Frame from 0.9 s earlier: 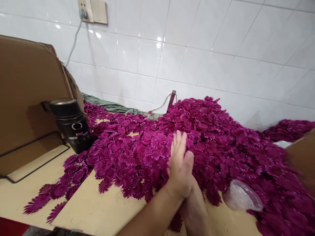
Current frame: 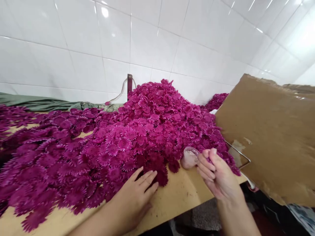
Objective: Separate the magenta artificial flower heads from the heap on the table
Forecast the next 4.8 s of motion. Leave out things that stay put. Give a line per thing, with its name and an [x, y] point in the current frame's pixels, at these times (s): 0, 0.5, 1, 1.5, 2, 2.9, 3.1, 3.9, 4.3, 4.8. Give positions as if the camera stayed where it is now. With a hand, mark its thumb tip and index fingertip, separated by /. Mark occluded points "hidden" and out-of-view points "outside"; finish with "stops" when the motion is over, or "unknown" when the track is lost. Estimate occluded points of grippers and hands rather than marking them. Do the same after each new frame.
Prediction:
stack of magenta flower heads: [209, 159] [187, 162] [148, 144] [147, 149] [138, 147] [115, 148] [119, 148] [133, 155] [128, 165] [129, 152]
left hand: [149, 200]/[161, 184] [155, 164]/[161, 164] [150, 153]/[148, 144] [141, 148]/[147, 143] [138, 147]/[139, 146] [120, 144]/[120, 142] [128, 144]/[128, 146] [143, 154]/[142, 160] [136, 164]/[138, 165] [135, 150]/[138, 141]
right hand: [208, 148]/[205, 158] [188, 157]/[181, 149] [148, 139]/[148, 144] [148, 137]/[145, 156] [138, 147]/[140, 146] [151, 119]/[152, 108] [137, 130]/[136, 126] [139, 137]/[144, 141] [149, 131]/[154, 130] [144, 138]/[154, 148]

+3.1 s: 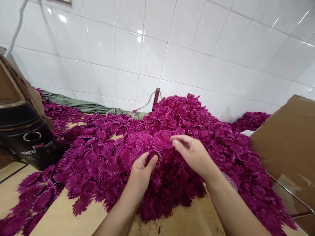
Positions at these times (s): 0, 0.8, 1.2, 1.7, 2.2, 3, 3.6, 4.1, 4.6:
stack of magenta flower heads: [153, 158] [166, 167] [160, 177] [162, 164] [162, 162] [162, 160] [159, 160] [162, 164] [160, 162]
left hand: [163, 156]/[160, 157] [176, 169]/[173, 175] [170, 178]/[169, 179] [168, 163]/[170, 154] [157, 143]/[156, 147] [167, 155]/[165, 152] [165, 156]/[166, 157] [168, 162]/[170, 163] [162, 158]/[164, 161]
right hand: [170, 143]/[167, 139] [173, 150]/[176, 156] [183, 146]/[185, 145] [176, 152]/[184, 165] [167, 173]/[173, 177] [177, 160]/[174, 155] [173, 156]/[175, 156] [167, 158]/[167, 154] [170, 163]/[171, 155]

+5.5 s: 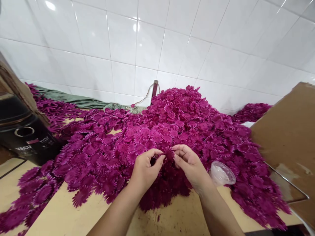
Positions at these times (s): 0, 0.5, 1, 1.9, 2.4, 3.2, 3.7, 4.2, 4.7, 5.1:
stack of magenta flower heads: [158, 158] [157, 156] [160, 160] [160, 162] [161, 161] [151, 143] [156, 147] [160, 144] [157, 147] [156, 146]
left hand: [163, 157]/[166, 157] [161, 155]/[163, 147] [165, 159]/[169, 158] [167, 159]/[168, 163] [166, 158]/[168, 160] [159, 141]/[157, 136] [156, 138]/[160, 144] [163, 148]/[165, 139] [162, 145]/[162, 145] [160, 142]/[157, 153]
right hand: [171, 155]/[171, 151] [169, 153]/[173, 161] [167, 154]/[170, 158] [167, 154]/[172, 166] [169, 156]/[172, 166] [176, 140]/[174, 137] [157, 146]/[159, 144] [162, 142]/[159, 149] [175, 131]/[175, 119] [155, 147]/[155, 144]

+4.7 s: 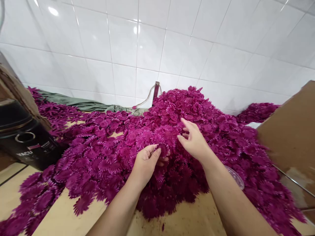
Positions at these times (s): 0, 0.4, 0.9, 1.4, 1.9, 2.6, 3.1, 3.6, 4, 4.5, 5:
stack of magenta flower heads: [160, 151] [160, 151] [159, 154] [159, 152] [158, 152] [159, 153] [159, 154] [153, 150] [150, 147] [154, 144] [149, 148]
magenta flower head: hidden hidden hidden hidden hidden [181, 128] [178, 138] [165, 144] hidden hidden hidden
left hand: [166, 149]/[166, 149] [163, 146]/[161, 157] [165, 150]/[161, 157] [164, 148]/[160, 157] [161, 147]/[155, 157] [165, 152]/[166, 152] [165, 151]/[162, 159] [157, 148]/[157, 146] [155, 146]/[156, 141] [157, 146]/[154, 140] [154, 146]/[149, 154]
right hand: [179, 134]/[179, 121] [159, 152]/[159, 148] [178, 129]/[176, 122] [165, 144]/[164, 146] [161, 150]/[158, 146] [182, 129]/[183, 128] [177, 133]/[185, 144] [173, 139]/[181, 150] [173, 137]/[174, 133] [156, 149]/[156, 144] [161, 141]/[164, 132]

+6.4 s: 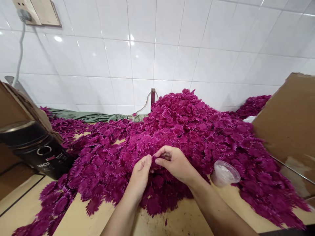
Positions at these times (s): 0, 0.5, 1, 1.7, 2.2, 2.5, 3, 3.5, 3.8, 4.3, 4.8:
stack of magenta flower heads: [154, 161] [155, 165] [158, 171] [158, 176] [158, 182] [160, 185] [158, 184] [160, 184] [159, 183] [149, 185] [150, 183]
left hand: [156, 156]/[155, 166] [159, 162]/[156, 166] [163, 168]/[158, 172] [159, 169]/[154, 181] [159, 182]/[157, 183] [163, 180]/[157, 193] [160, 183]/[157, 186] [162, 180]/[157, 191] [157, 183]/[153, 190] [151, 181]/[149, 185] [153, 182]/[150, 184]
right hand: [155, 161]/[156, 159] [170, 139]/[167, 134] [171, 150]/[173, 153] [157, 178]/[158, 178] [185, 159]/[186, 154] [160, 189]/[159, 186] [185, 155]/[184, 150] [164, 177]/[164, 179] [178, 159]/[178, 163] [180, 157]/[169, 164] [181, 166]/[181, 167]

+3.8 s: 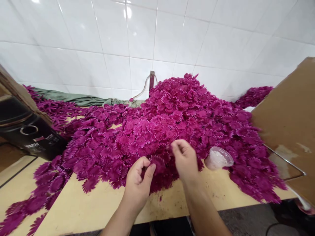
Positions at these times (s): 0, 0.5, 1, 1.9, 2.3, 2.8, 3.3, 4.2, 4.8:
stack of magenta flower heads: [156, 165] [145, 167] [146, 165] [147, 167] [156, 171] [157, 163] [157, 170] [159, 168] [149, 161]
left hand: [154, 166]/[149, 172] [147, 163]/[146, 167] [150, 164]/[146, 166] [150, 166]/[147, 164] [156, 167]/[151, 175] [160, 157]/[156, 167] [157, 166]/[153, 171] [161, 162]/[155, 168] [152, 159]/[149, 157]
right hand: [176, 143]/[175, 147] [177, 142]/[166, 148] [179, 150]/[179, 151] [190, 149]/[191, 149] [185, 134]/[186, 143] [159, 163]/[159, 162] [188, 131]/[186, 133] [170, 150]/[169, 153] [151, 164]/[150, 156]

